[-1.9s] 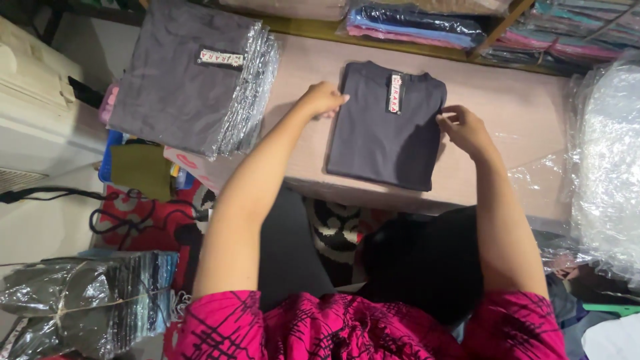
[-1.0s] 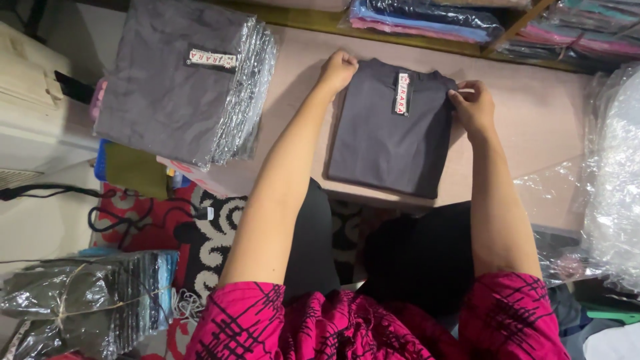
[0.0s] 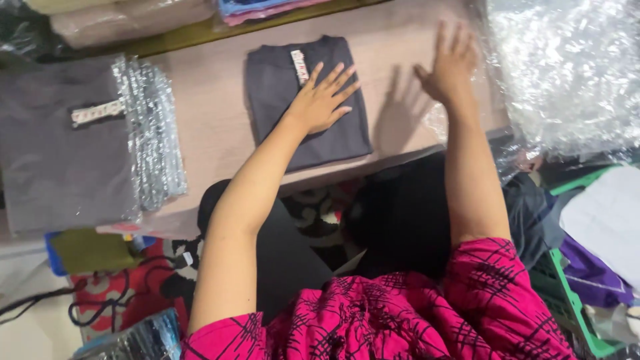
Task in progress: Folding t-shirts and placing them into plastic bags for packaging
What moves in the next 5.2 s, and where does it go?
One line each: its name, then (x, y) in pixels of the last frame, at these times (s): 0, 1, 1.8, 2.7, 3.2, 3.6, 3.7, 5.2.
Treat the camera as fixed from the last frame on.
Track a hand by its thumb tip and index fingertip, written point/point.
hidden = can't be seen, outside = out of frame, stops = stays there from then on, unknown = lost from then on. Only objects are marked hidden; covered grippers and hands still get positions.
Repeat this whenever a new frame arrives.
folded dark gray t-shirt: (307, 104) (307, 104) (307, 104) (307, 104) (307, 104) (307, 104) (307, 104) (312, 127)
clear plastic bag: (478, 125) (368, 65) (306, 114) (305, 112) (262, 123) (240, 127) (242, 126) (225, 134)
left hand: (348, 106)/(358, 78) (350, 78)/(340, 39) (265, 130)/(253, 116) (298, 188)/(298, 129) (259, 192)/(250, 122) (252, 191)/(237, 126) (258, 191)/(245, 127) (298, 107)/(288, 102)
right hand: (409, 65)/(442, 20) (356, 82)/(358, 35) (352, 117)/(354, 68) (353, 154)/(342, 101) (349, 132)/(347, 85) (323, 134)/(319, 121) (311, 139)/(310, 133) (319, 104)/(313, 80)

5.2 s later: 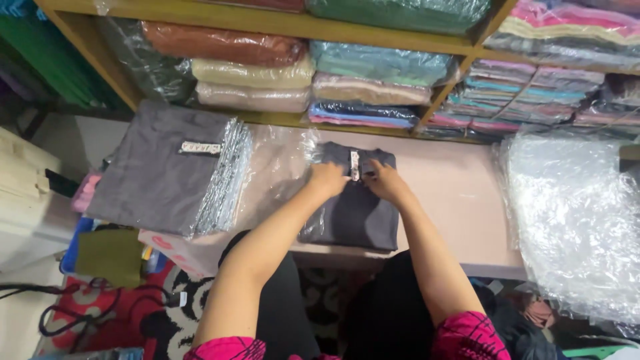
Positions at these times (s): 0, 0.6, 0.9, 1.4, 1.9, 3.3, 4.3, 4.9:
folded dark gray t-shirt: (352, 198) (352, 199) (353, 196) (354, 188) (350, 189) (484, 209) (418, 231) (396, 213)
clear plastic bag: (290, 183) (290, 183) (290, 183) (290, 183) (290, 183) (297, 180) (359, 147) (390, 129)
left hand: (346, 179)/(338, 173) (335, 172)/(315, 162) (333, 171)/(321, 163) (338, 152)/(328, 147) (345, 156)/(343, 154) (299, 135)/(293, 122) (378, 171)/(379, 164) (395, 175)/(391, 172)
right hand: (365, 181)/(366, 163) (374, 174)/(391, 156) (372, 175)/(398, 160) (382, 156)/(395, 148) (341, 148)/(354, 151) (511, 173)/(493, 158) (388, 183)/(392, 176) (398, 180)/(398, 178)

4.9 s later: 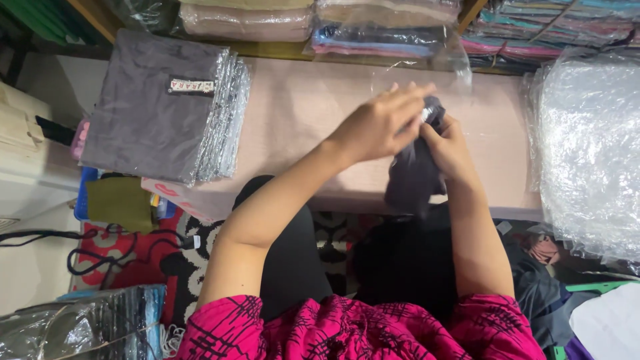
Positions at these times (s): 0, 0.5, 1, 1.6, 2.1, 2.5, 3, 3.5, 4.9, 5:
folded dark gray t-shirt: (416, 160) (420, 112) (458, 114) (482, 133) (446, 133) (510, 119) (549, 146) (545, 158) (369, 150) (368, 149)
clear plastic bag: (415, 60) (437, 65) (489, 73) (505, 69) (458, 97) (519, 106) (548, 126) (539, 153) (366, 145) (366, 144)
left hand: (419, 118)/(414, 114) (455, 164)/(459, 157) (478, 201)/(487, 197) (460, 166)/(451, 137) (445, 125)/(438, 112) (450, 161)/(449, 153) (457, 160)/(465, 154) (465, 169)/(474, 162) (317, 116)/(315, 114) (321, 121)/(320, 118)
right hand: (419, 123)/(418, 120) (441, 108)/(440, 100) (476, 86)/(481, 62) (524, 87)/(517, 56) (530, 94)/(527, 69) (517, 93)/(517, 76) (603, 102)/(597, 67) (584, 100)/(586, 74) (335, 137)/(334, 122) (334, 135)/(334, 119)

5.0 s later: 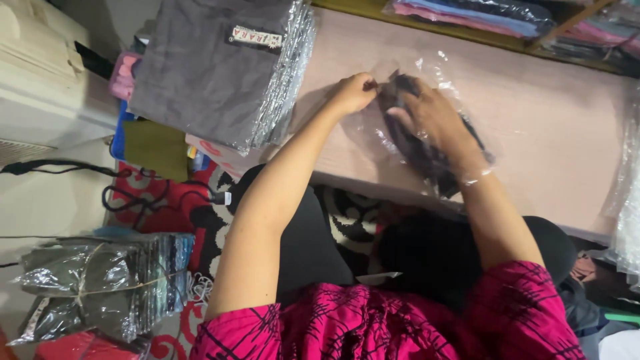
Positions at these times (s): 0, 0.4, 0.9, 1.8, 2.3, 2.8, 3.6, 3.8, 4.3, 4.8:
folded dark gray t-shirt: (430, 133) (432, 119) (434, 119) (430, 107) (422, 113) (419, 116) (405, 118) (410, 116) (405, 116) (423, 121)
clear plastic bag: (427, 126) (430, 118) (434, 117) (426, 107) (420, 113) (417, 116) (407, 117) (411, 116) (407, 115) (425, 122)
left hand: (378, 91)/(375, 87) (366, 96)/(367, 97) (363, 96)/(364, 98) (354, 92)/(359, 92) (353, 88)/(357, 90) (350, 87)/(353, 87) (357, 66)/(353, 76) (357, 65)/(354, 75) (350, 71)/(351, 73) (365, 91)/(366, 79)
right hand: (395, 111)/(398, 92) (441, 97)/(436, 71) (454, 142)/(448, 110) (419, 114)/(401, 91) (394, 118)/(391, 98) (392, 121)/(394, 107) (366, 144)/(349, 121) (379, 131)/(363, 109) (353, 131)/(338, 112) (417, 150)/(404, 128)

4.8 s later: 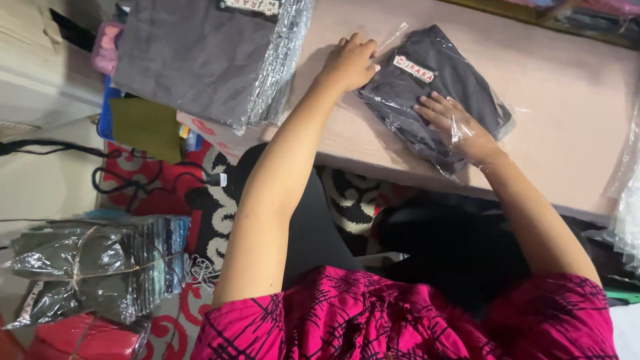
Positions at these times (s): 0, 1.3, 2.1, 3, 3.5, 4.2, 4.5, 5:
folded dark gray t-shirt: (434, 98) (421, 100) (421, 95) (422, 91) (416, 92) (420, 95) (423, 94) (418, 95)
clear plastic bag: (434, 100) (420, 104) (421, 99) (422, 94) (416, 94) (421, 97) stops
left hand: (373, 66)/(374, 52) (376, 60)/(368, 41) (376, 56)/(390, 35) (398, 61)/(408, 39) (390, 29)/(393, 16) (364, 70)/(390, 42) (381, 64)/(397, 39) (450, 86)/(474, 69)
right hand: (425, 129)/(414, 105) (399, 142)/(387, 118) (399, 140)/(388, 109) (412, 142)/(402, 113) (396, 106)/(397, 72) (404, 144)/(393, 115) (425, 161)/(416, 134) (486, 172)/(475, 136)

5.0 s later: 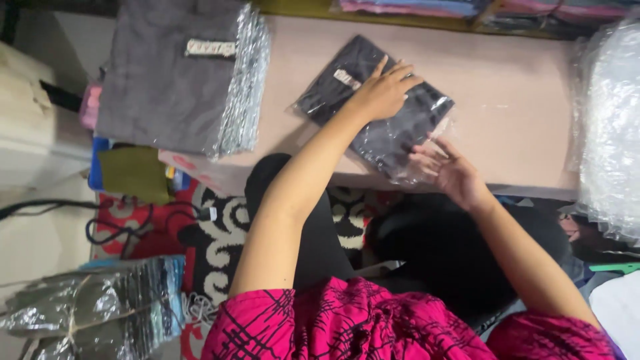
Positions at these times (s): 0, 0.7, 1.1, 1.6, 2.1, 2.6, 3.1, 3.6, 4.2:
folded dark gray t-shirt: (376, 108) (382, 110) (476, 94) (526, 42) (477, 85) stops
clear plastic bag: (378, 111) (388, 114) (482, 95) (532, 40) (465, 88) stops
left hand: (401, 94)/(418, 76) (441, 112)/(454, 97) (487, 50)/(510, 23) outside (390, 125)/(405, 111) (407, 122)/(405, 115) (420, 96)/(421, 101) (416, 97)/(415, 98) (409, 101)/(418, 90)
right hand: (446, 166)/(430, 135) (418, 180)/(442, 164) (514, 151)/(525, 137) (589, 63)/(603, 48) (476, 163)/(485, 146) (486, 155)/(487, 152) (497, 139)/(498, 138) (494, 139)/(497, 140) (486, 142)/(496, 126)

